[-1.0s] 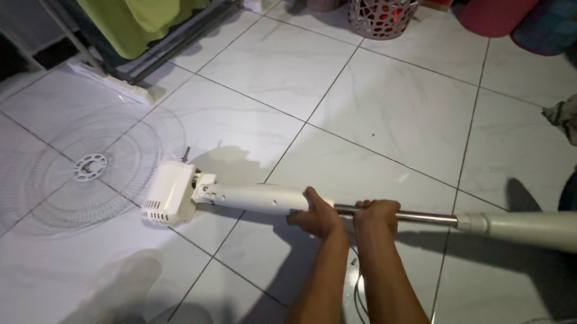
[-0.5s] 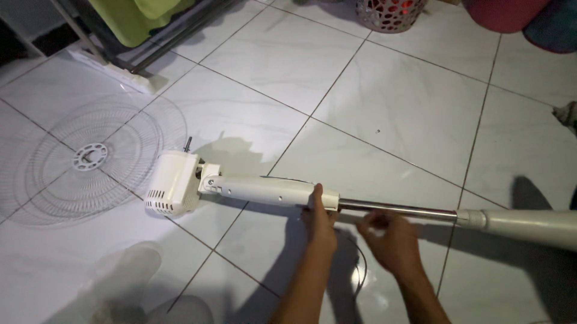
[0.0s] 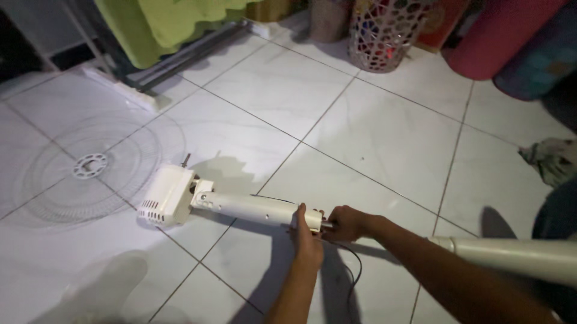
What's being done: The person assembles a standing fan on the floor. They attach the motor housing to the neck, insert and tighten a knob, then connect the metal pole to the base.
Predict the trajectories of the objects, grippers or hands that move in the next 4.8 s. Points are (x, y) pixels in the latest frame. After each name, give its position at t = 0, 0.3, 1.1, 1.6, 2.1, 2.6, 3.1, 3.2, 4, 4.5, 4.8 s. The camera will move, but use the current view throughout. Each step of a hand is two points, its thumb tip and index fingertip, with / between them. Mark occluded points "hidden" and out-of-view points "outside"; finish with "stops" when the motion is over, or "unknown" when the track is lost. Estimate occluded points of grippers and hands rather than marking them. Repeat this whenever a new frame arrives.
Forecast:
white fan motor housing with neck: (221, 203) (228, 193) (213, 197) (251, 222) (272, 236) (279, 232) (292, 244) (292, 246) (277, 242) (251, 239) (248, 241)
metal fan pole with white sleeve: (447, 247) (452, 242) (460, 253) (450, 248) stops
left hand: (302, 208)/(309, 209) (304, 197)/(307, 204) (294, 213)/(291, 218) (349, 267)/(341, 264) (245, 189)/(207, 188) (256, 199)/(218, 197) (252, 236)/(214, 220) (255, 238)/(217, 214) (257, 243)/(219, 212) (242, 256)/(198, 221) (228, 252)/(192, 228)
right hand: (326, 238)/(337, 235) (326, 227)/(339, 225) (346, 236)/(354, 230) (287, 241)/(296, 226) (295, 274)/(303, 248) (301, 266)/(313, 233) (324, 259)/(320, 231) (322, 263)/(320, 234) (278, 270)/(282, 217) (244, 259)/(249, 208) (243, 265)/(248, 209)

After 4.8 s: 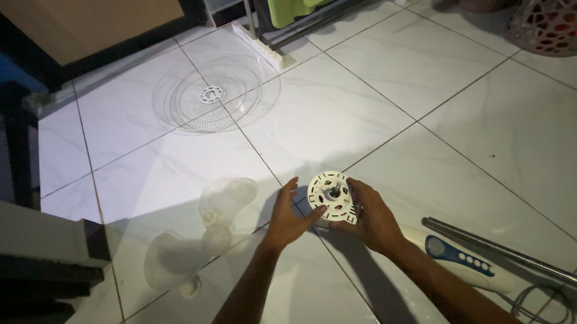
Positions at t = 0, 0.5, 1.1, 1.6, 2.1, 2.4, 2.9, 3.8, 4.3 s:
white fan motor housing with neck: (344, 207) (341, 202) (327, 187) hidden hidden hidden hidden (373, 220) (373, 220)
round white wire fan grille: (212, 94) (212, 94) (212, 94) (212, 94) (212, 94) (223, 116) (239, 99) (324, 168) (339, 184)
left hand: (323, 211)/(294, 180) (280, 168)/(266, 161) (244, 142)/(231, 140) (229, 130)/(215, 127) (224, 131)/(209, 120) (226, 144)/(224, 151) (183, 140)/(160, 151) (231, 171)/(222, 162) (248, 189)/(232, 177)
right hand: (335, 227)/(351, 178) (335, 225)/(352, 178) (324, 202)/(337, 165) (303, 156)/(305, 133) (240, 142)/(245, 120) (254, 114)/(265, 134) (295, 98)/(294, 97) (429, 178)/(420, 175) (454, 213)/(447, 202)

